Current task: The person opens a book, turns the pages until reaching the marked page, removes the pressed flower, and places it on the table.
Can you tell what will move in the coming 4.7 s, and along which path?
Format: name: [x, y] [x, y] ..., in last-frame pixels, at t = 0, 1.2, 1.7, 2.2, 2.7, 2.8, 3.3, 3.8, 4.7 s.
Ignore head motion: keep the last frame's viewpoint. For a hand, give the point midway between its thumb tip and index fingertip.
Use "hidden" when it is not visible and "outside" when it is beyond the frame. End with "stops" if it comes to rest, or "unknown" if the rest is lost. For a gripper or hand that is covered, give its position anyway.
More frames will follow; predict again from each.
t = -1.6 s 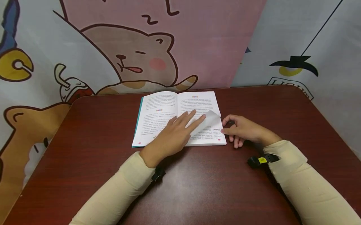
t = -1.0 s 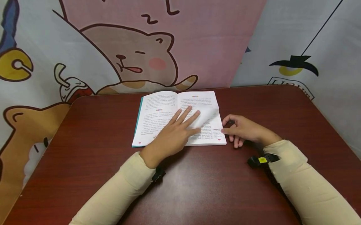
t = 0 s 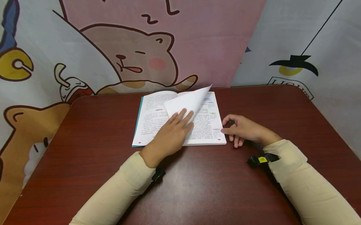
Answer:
left hand: [193, 128] [187, 126] [185, 126] [192, 129] [199, 136] [199, 135] [199, 135] [200, 135] [198, 138]

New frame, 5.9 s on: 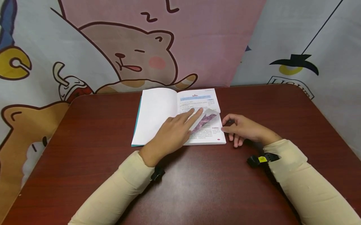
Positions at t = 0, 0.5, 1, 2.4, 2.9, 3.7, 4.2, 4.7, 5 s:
left hand: [200, 121] [201, 122] [200, 128] [193, 128] [190, 127] [186, 126] [187, 127] [198, 132] [200, 136]

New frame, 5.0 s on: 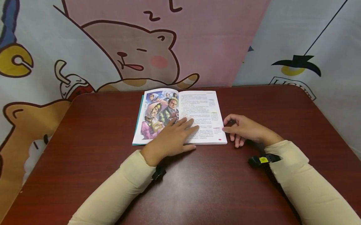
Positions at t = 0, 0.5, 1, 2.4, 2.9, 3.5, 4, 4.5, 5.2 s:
left hand: [202, 136] [201, 136] [201, 134] [201, 133] [202, 122] [200, 123] [197, 130] [193, 129] [194, 127]

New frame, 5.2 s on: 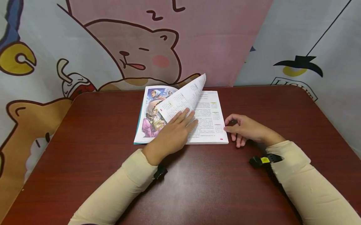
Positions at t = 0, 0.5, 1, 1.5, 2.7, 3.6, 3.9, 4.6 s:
left hand: [195, 126] [194, 128] [191, 127] [193, 128] [201, 134] stops

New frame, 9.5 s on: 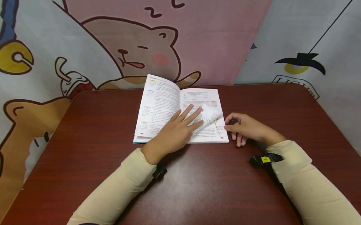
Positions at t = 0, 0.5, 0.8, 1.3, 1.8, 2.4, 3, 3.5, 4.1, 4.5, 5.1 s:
left hand: [201, 127] [203, 131] [201, 130] [202, 128] [200, 127] [197, 126] [196, 123] [193, 125] [192, 124] [189, 124] unknown

